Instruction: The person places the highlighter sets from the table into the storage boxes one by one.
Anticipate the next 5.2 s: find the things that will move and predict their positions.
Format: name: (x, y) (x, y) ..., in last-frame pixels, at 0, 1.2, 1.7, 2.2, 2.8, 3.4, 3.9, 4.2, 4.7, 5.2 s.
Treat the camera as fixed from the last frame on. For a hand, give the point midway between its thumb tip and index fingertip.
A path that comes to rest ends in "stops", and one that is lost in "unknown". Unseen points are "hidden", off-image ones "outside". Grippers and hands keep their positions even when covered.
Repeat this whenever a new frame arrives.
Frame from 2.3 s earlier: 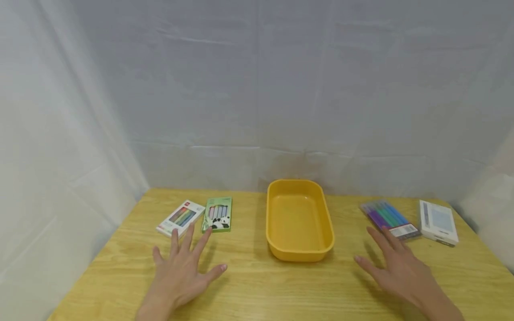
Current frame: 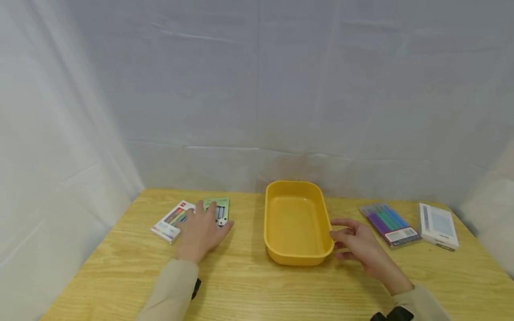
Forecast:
green panda highlighter box: (215, 214) (221, 219) (221, 220) (223, 218) (231, 213) (240, 210) (250, 212) (256, 214) (268, 218) (278, 219)
left hand: (218, 211) (225, 211) (225, 213) (225, 214) (233, 212) (242, 212) (251, 214) (257, 217) (268, 221) (278, 223)

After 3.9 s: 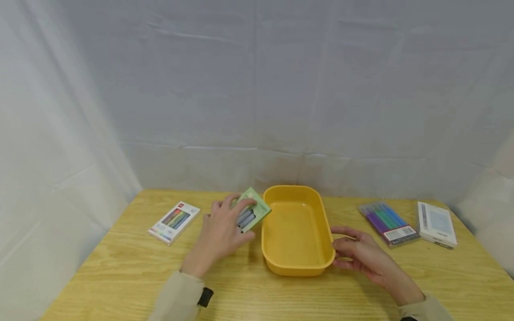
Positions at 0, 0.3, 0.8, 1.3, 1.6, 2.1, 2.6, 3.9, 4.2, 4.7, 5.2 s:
green panda highlighter box: (248, 212) (254, 215) (266, 218) (276, 219) (282, 219) (293, 222) (297, 226) (297, 240) stops
left hand: (249, 214) (255, 217) (266, 221) (276, 223) (281, 223) (293, 226) (297, 231) (299, 245) (300, 246) (300, 245) (296, 222)

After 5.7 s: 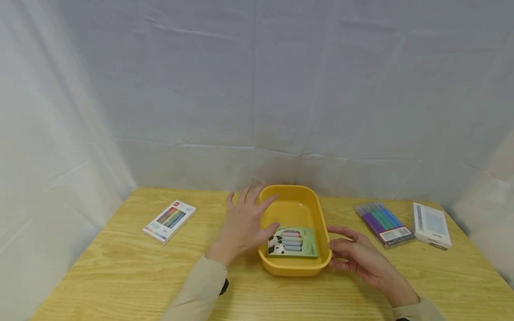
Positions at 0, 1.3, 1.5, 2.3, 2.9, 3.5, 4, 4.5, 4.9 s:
white highlighter box with red logo: (169, 221) (169, 221) (169, 221) (169, 221) (169, 221) (172, 220) (172, 220) (175, 219) (188, 213)
left hand: (272, 208) (218, 207) (212, 207) (190, 206) (184, 211) (182, 213) (180, 213) (182, 213) (196, 208)

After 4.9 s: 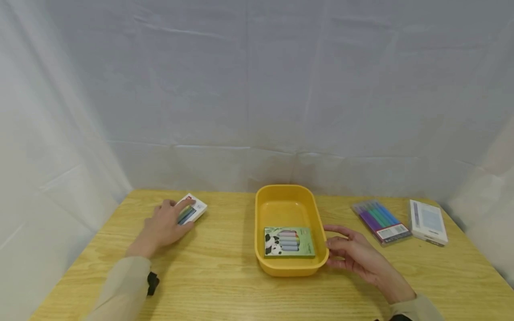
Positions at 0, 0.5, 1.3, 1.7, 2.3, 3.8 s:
white highlighter box with red logo: (182, 215) (194, 209) (212, 205) (223, 204) (241, 200) (281, 200)
left hand: (191, 209) (201, 206) (218, 204) (228, 204) (245, 202) (282, 203)

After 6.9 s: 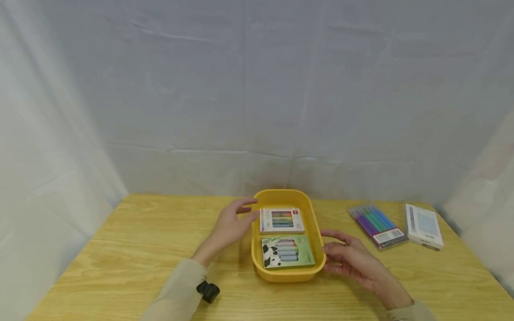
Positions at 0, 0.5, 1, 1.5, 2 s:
left hand: (252, 205) (243, 213) (247, 218) stops

